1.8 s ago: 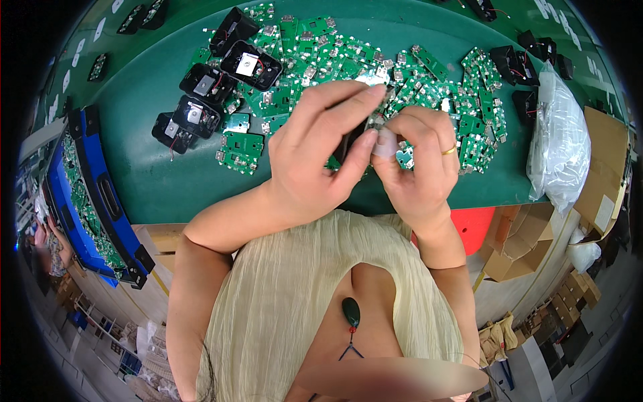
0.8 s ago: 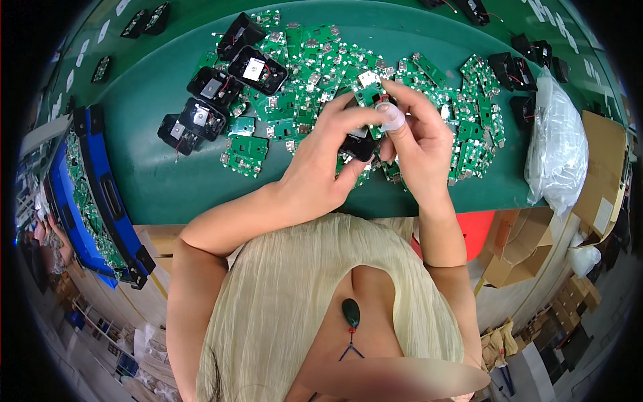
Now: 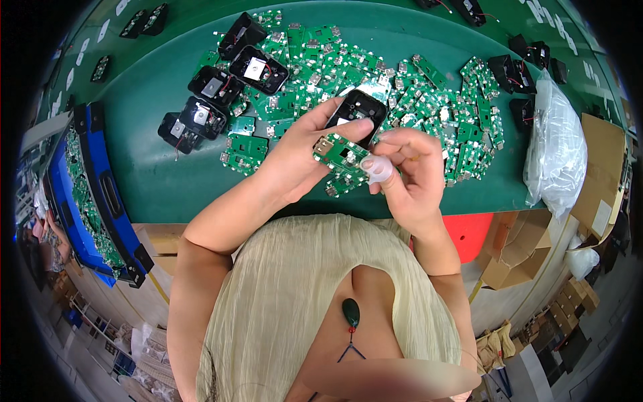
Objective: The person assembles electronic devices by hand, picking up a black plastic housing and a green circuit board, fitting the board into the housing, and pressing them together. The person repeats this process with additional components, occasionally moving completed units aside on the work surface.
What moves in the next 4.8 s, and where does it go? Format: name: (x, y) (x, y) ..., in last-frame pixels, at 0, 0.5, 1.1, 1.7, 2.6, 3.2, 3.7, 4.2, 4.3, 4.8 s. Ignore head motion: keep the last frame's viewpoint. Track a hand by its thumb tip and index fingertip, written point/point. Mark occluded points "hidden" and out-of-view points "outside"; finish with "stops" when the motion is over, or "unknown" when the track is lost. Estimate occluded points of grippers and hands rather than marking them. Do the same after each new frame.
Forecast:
black plastic housing: (357, 117) (360, 120) (331, 102) (346, 113) (358, 116) (357, 132) (357, 122) (351, 128) stops
green circuit board: (344, 156) (363, 140) (349, 177) (394, 147) (370, 128) (373, 124) (374, 118) (373, 141) (373, 140) (363, 121)
left hand: (364, 115)/(370, 105) (349, 113)/(362, 97) (325, 99)/(328, 71) (346, 104)/(353, 80) (355, 109)/(358, 87) (368, 129)/(369, 107) (368, 127)/(377, 117) (369, 131)/(372, 125) (368, 132)/(370, 124) (357, 131)/(369, 90)
right hand: (374, 165)/(387, 132) (393, 153)/(403, 135) (389, 171)/(398, 144) (422, 166)/(444, 152) (399, 155)/(427, 145) (375, 148)/(374, 129) (392, 137)/(399, 127) (385, 138)/(393, 128) (385, 138)/(391, 128) (392, 142)/(402, 132)

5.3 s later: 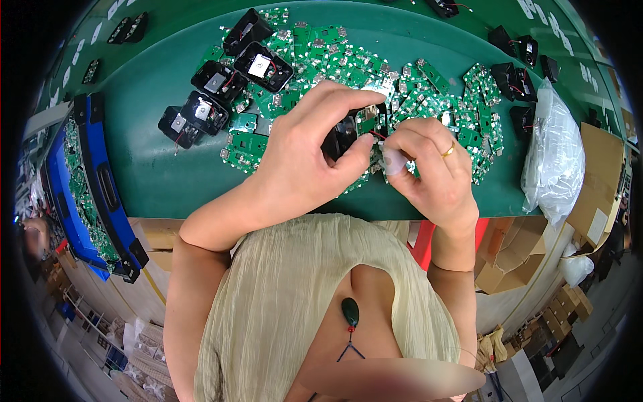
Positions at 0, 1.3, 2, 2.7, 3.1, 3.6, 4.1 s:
black plastic housing: (354, 131) (371, 122) (347, 117) (354, 132) (355, 132) (364, 121) (371, 120)
green circuit board: (368, 125) (380, 125) (366, 134) (361, 135) (345, 160) (358, 149) (381, 125)
left hand: (357, 136)/(378, 99) (376, 139)/(383, 89) (350, 120)/(355, 95) (353, 130)/(360, 105) (355, 133)/(364, 103) (355, 124)/(368, 101) (359, 122)/(372, 90)
right hand: (392, 150)/(397, 138) (392, 143)/(400, 103) (380, 153)/(398, 113) (381, 147)/(381, 129) (368, 173)/(354, 162) (373, 165)/(363, 155) (385, 135)/(394, 125)

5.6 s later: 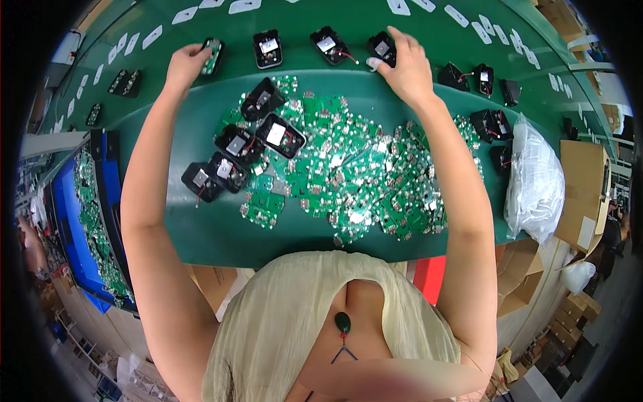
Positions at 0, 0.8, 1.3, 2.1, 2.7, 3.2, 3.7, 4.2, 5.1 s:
black plastic housing: (211, 57) (171, 65) stops
green circuit board: (210, 56) (169, 64) stops
black plastic housing: (267, 49) (258, 52) (255, 46) (302, 172) (373, 210) (378, 195) (371, 190) (358, 205) (294, 168)
black plastic housing: (383, 49) (374, 19) (541, 122) (529, 124) (488, 149) (488, 152) stops
black plastic housing: (330, 45) (370, 14) (539, 119) (527, 123) (478, 151) (476, 159) (479, 166) stops
left hand: (209, 45)/(205, 44) (249, 49)/(249, 38) (241, 48)/(243, 39) (287, 178)/(292, 145) (332, 193)/(343, 176) (350, 204)/(361, 169) (357, 200)/(356, 170) (348, 213)/(360, 182) (306, 144)/(309, 139)
right hand: (375, 57)/(393, 26) (368, 35)/(383, 12) (541, 124)/(549, 120) (533, 132)/(533, 116) (493, 165)/(493, 137) (476, 169)/(488, 138) (374, 217)/(380, 199) (407, 149)/(417, 129) (349, 190)/(361, 165)

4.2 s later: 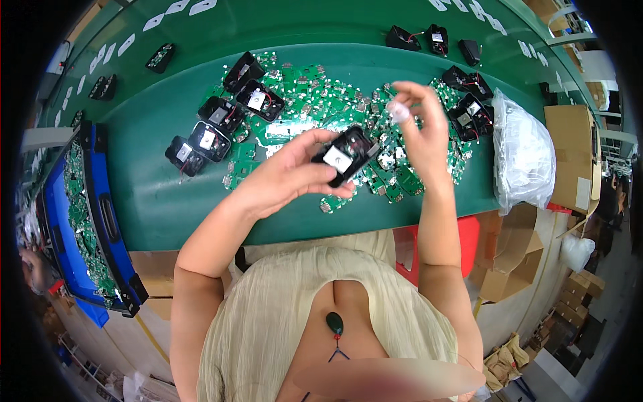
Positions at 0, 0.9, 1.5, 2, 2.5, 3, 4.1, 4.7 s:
black plastic housing: (345, 156) (287, 117) (297, 125) (301, 130) (288, 120) (293, 126) stops
green circuit board: hidden (306, 112) (311, 114) (311, 115) (305, 106) (312, 126) (309, 113) (309, 112)
left hand: (336, 167)/(345, 140) (289, 104)/(292, 100) (293, 111)/(300, 95) (312, 125)/(311, 111) (303, 124)/(306, 114) (306, 125)/(305, 120) (299, 131)/(295, 99) (296, 129)/(295, 99)
right hand: (390, 106)/(397, 86) (333, 131)/(343, 105) (332, 123)/(341, 101) (320, 134)/(314, 119) (324, 128)/(322, 116) (322, 127)/(322, 118) (327, 129)/(324, 115) (329, 133)/(322, 114)

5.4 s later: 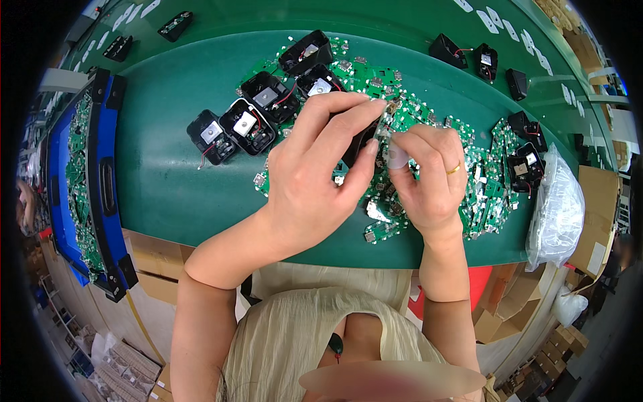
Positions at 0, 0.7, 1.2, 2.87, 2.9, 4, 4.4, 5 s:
black plastic housing: (360, 141) (361, 143) (363, 145) (362, 132) (362, 131) (380, 130) (377, 126) (375, 133)
green circuit board: (386, 126) (386, 129) (392, 126) (371, 133) (369, 135) (402, 136) (403, 131) (389, 130)
left hand: (363, 140)/(379, 105) (366, 144)/(382, 109) (367, 146)/(383, 107) (360, 121)/(369, 106) (361, 121)/(370, 106) (380, 139)/(376, 105) (385, 141)/(378, 98) (383, 146)/(372, 102)
right hand: (396, 149)/(401, 133) (394, 146)/(401, 136) (397, 142)/(407, 134) (403, 148)/(420, 127) (399, 149)/(416, 128) (405, 143)/(411, 137) (400, 136)/(408, 132) (386, 146)/(398, 133)

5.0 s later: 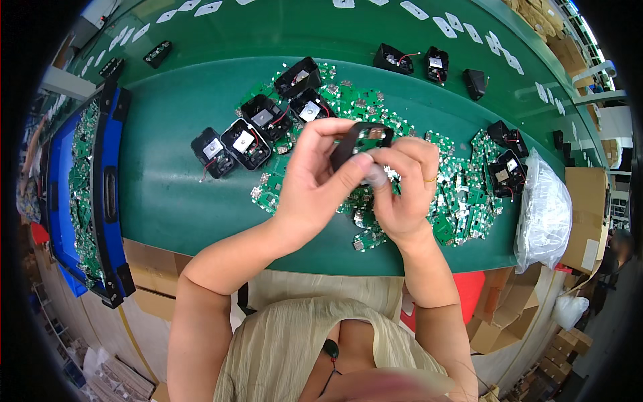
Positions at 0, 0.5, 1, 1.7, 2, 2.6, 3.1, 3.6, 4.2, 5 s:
black plastic housing: (360, 147) (366, 154) (268, 16) (213, 35) stops
green circuit board: (371, 143) (372, 151) (268, 15) (213, 32) stops
black plastic housing: (394, 59) (394, 59) (394, 59) (392, 54) (403, 41) (406, 186) (377, 213) (368, 150) (336, 154) (337, 160)
black plastic housing: (436, 65) (436, 65) (436, 65) (491, 54) (518, 117) stops
green circuit board: hidden hidden hidden hidden hidden hidden hidden hidden (416, 138) (404, 160)
left hand: (368, 158)/(358, 121) (365, 151)/(359, 124) (269, 7)/(260, 5) (374, 72)/(373, 38) (381, 56)/(374, 28) (372, 197)/(394, 149) (351, 220)/(378, 176) (343, 141)/(351, 120) (336, 139)/(340, 128) (341, 144)/(344, 131)
right hand: (371, 159)/(380, 147) (366, 165)/(377, 120) (425, 84)/(442, 66) (480, 55)/(498, 43) (512, 115)/(522, 104) (415, 159)/(418, 147) (399, 194)/(401, 186) (408, 127)/(407, 104) (424, 136)/(431, 123) (434, 181)/(435, 176)

